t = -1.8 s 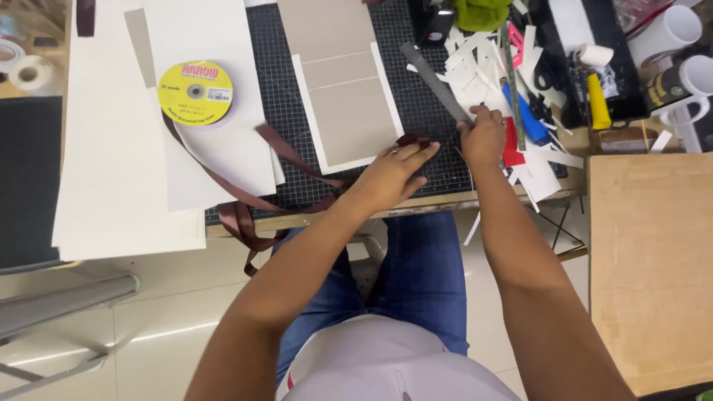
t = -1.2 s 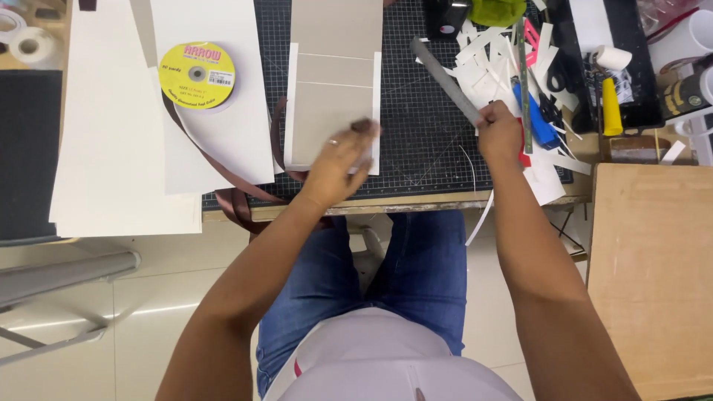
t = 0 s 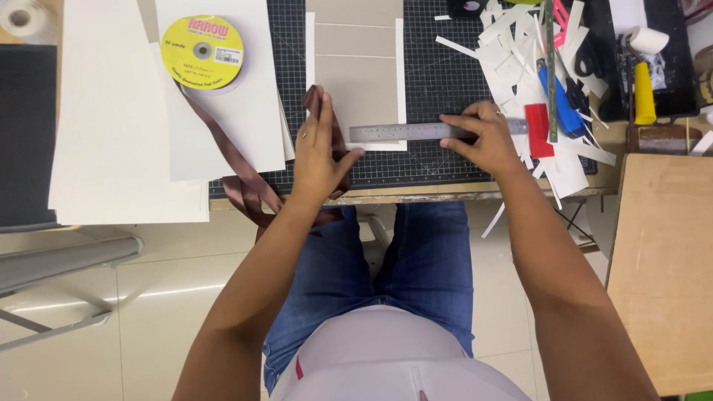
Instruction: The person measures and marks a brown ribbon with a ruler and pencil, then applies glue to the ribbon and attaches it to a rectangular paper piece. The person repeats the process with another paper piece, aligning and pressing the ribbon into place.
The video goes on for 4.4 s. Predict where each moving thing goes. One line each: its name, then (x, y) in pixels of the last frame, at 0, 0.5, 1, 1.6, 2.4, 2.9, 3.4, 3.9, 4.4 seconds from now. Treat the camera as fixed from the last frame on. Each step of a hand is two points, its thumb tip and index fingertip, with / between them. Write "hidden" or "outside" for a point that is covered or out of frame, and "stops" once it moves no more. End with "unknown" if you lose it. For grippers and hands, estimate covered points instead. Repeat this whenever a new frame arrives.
cut length of brown ribbon: (313, 102) (254, 91) (308, 177) (316, 153) (327, 148) stops
left hand: (362, 148)/(326, 94) (209, 105)/(234, 112) (391, 207)/(389, 184) (366, 170)/(359, 130) (366, 171)/(366, 134) stops
right hand: (444, 142)/(443, 121) (454, 137)/(456, 121) (458, 134)/(454, 118) (465, 130)/(457, 117) (459, 133)/(458, 119) stops

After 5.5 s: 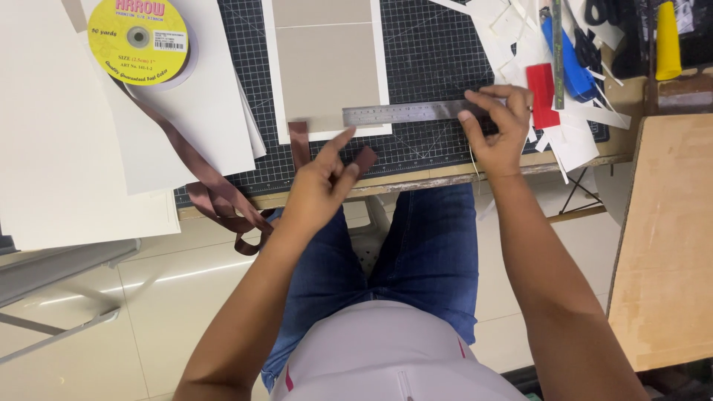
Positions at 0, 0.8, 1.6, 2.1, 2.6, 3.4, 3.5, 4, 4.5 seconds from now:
cut length of brown ribbon: (301, 150) (402, 234) (433, 234) (435, 210) (434, 199) (428, 194) (421, 188) (384, 192) (355, 203)
long dark glue brush: (649, 53) (649, 53) (654, 48) outside outside outside outside (608, 238) (494, 237)
left hand: (351, 173)/(353, 134) (390, 233)/(414, 232) (432, 232)/(444, 228) (433, 209)/(445, 207) (432, 198)/(444, 199) (428, 193)/(440, 187) (421, 188)/(432, 177) (382, 195)/(394, 167) (353, 212)/(361, 179)
right hand: (462, 110)/(467, 94) (412, 239)/(418, 228) (640, 87)/(662, 79) outside outside outside outside (615, 241)/(609, 234) (482, 227)/(473, 220)

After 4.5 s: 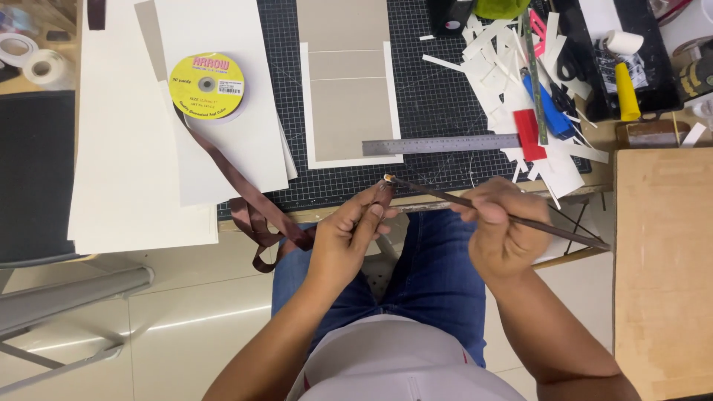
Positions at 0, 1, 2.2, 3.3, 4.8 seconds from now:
cut length of brown ribbon: (382, 200) (378, 207) (374, 218) (390, 209) (365, 227)
long dark glue brush: (497, 212) (475, 208) (496, 219) (665, 107) (594, 99)
left hand: (381, 207)/(387, 182) (377, 207)/(385, 190) (375, 199)/(386, 188) (390, 204)/(399, 189) (354, 218)/(334, 181)
right hand: (487, 204)/(480, 205) (458, 197)/(457, 203) (488, 225)/(471, 217) (685, 105)/(674, 112) (371, 220)/(375, 219)

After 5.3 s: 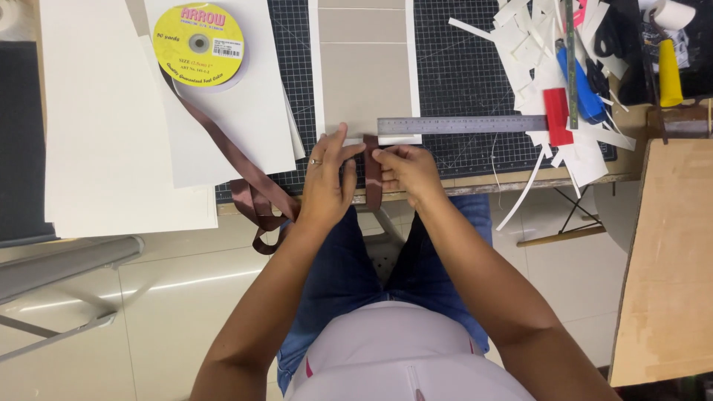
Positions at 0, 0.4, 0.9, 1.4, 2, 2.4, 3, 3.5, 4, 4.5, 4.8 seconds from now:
left hand: (349, 160)/(341, 125) (349, 160)/(346, 124) (345, 160)/(342, 120) (349, 162)/(348, 122) (351, 164)/(354, 121) (352, 164)/(356, 120) (347, 147)/(339, 106) (373, 140)/(354, 90) (377, 134)/(348, 84) (369, 126)/(345, 81) (368, 134)/(345, 82)
right hand: (368, 153)/(375, 157) (370, 153)/(376, 157) (370, 153)/(376, 157) (371, 153)/(377, 157) (370, 155)/(374, 157) (371, 155)/(377, 153) (381, 164)/(387, 157) (381, 164)/(387, 160) (378, 167)/(386, 164) stops

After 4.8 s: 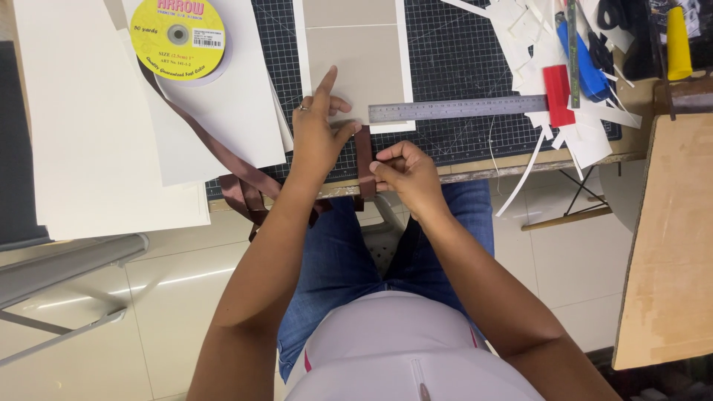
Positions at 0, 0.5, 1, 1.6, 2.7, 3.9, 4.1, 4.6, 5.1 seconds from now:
steel ruler: (459, 108) (459, 108) (459, 108) (459, 108) (459, 108) (459, 108) (458, 108) (458, 93) (458, 93)
small piece of clear tape: hidden hidden hidden hidden hidden hidden hidden (388, 122) (370, 138)
left hand: (360, 125)/(333, 72) (360, 118)/(333, 70) (367, 131)/(336, 73) (364, 184)/(375, 155) (360, 186)/(354, 147) (347, 166)/(340, 130) (334, 151)/(324, 116) (350, 113)/(353, 81) (366, 145)/(365, 144)
right hand: (372, 165)/(378, 161) (371, 170)/(379, 162) (386, 187)/(386, 180) (474, 114)/(476, 107) outside (438, 54)/(455, 11) (450, 115)/(474, 67) (425, 105)/(389, 123) (397, 125)/(375, 140)

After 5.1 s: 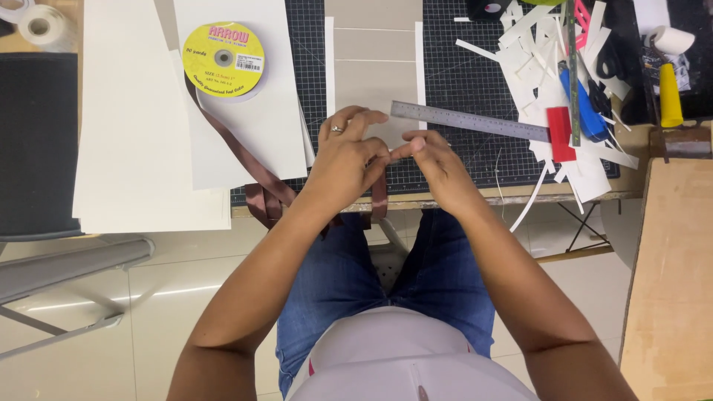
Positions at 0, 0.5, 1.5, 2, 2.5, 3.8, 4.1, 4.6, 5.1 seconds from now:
left hand: (385, 161)/(384, 160) (372, 149)/(374, 147) (366, 147)/(366, 147) (365, 148)/(364, 148) (368, 149)/(363, 148) (367, 153)/(354, 135) (364, 148)/(353, 137) (376, 164)/(370, 134) (388, 180)/(391, 148)
right hand: (417, 143)/(394, 157) (396, 152)/(398, 145) (388, 146)/(392, 145) (387, 147)/(392, 147) (385, 144)/(398, 139) (387, 146)/(405, 131) (387, 143)/(404, 129) (463, 116)/(470, 109) (486, 123)/(503, 115)

